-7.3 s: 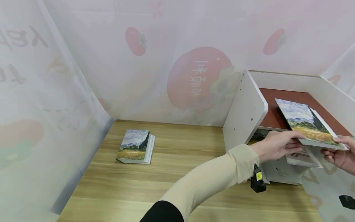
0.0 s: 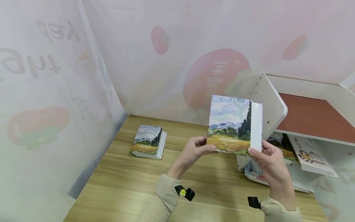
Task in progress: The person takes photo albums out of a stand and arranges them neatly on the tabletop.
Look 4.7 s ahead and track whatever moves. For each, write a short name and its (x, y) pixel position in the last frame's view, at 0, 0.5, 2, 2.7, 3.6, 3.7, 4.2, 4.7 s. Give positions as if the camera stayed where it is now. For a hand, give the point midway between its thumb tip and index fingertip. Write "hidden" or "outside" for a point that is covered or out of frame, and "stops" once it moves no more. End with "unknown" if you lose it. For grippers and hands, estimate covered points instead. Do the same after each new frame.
photo album with landscape painting cover: (235, 125) (225, 134) (204, 145) (196, 145) (190, 145) (189, 145) (187, 147) (186, 147)
left hand: (211, 145) (204, 153) (185, 159) (179, 158) (175, 158) (174, 157) (172, 159) (168, 159)
right hand: (246, 143) (235, 151) (211, 159) (202, 157) (196, 155) (195, 155) (193, 156) (191, 156)

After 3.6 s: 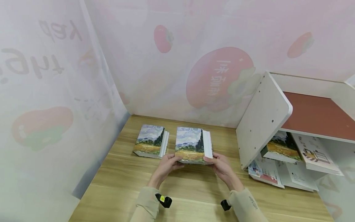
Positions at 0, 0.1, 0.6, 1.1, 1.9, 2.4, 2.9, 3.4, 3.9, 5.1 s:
photo album with landscape painting cover: (193, 145) (193, 145) (191, 146) (189, 146) (186, 145) (184, 145) stops
left hand: (178, 157) (178, 157) (176, 158) (172, 159) (172, 155) (170, 153) stops
right hand: (199, 155) (199, 155) (196, 156) (195, 156) (194, 156) (191, 156) stops

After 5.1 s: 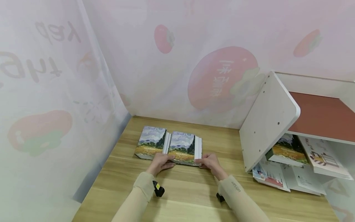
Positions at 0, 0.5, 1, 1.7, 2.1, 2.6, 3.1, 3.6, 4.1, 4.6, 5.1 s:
left hand: (169, 156) (169, 156) (170, 156) (167, 155) (167, 151) (176, 155) (186, 160) (194, 166) (200, 171) (216, 172) (233, 172)
right hand: (194, 161) (193, 161) (194, 161) (195, 158) (200, 158) (211, 163) (223, 170) (229, 174) (237, 179) (246, 177) (261, 174)

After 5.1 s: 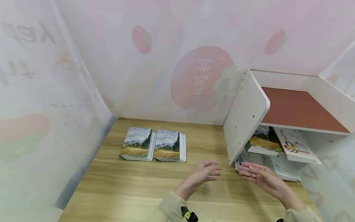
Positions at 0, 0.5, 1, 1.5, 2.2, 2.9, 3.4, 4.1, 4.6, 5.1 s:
left hand: (215, 165) (222, 165) (230, 160) (236, 157) (241, 151) (245, 146) (248, 145) (249, 149) (248, 152) (246, 154)
right hand: (241, 166) (254, 162) (256, 160) (256, 160) (256, 156) (261, 153) (267, 148) (270, 152) (270, 153) (271, 155)

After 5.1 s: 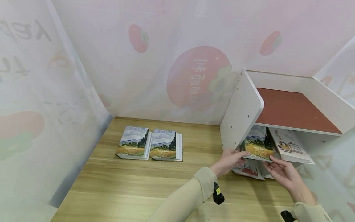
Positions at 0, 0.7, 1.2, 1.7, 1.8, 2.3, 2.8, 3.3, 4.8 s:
photo album with landscape painting cover: (258, 142) (259, 143) (259, 145) (259, 147) (259, 147) (259, 150) (259, 156) (260, 161) (260, 164)
left hand: (241, 154) (240, 154) (240, 158) (240, 161) (240, 162) (240, 166) (241, 174) (242, 180) (239, 183)
right hand: (265, 155) (267, 158) (269, 161) (269, 164) (269, 164) (269, 168) (269, 175) (269, 179) (267, 181)

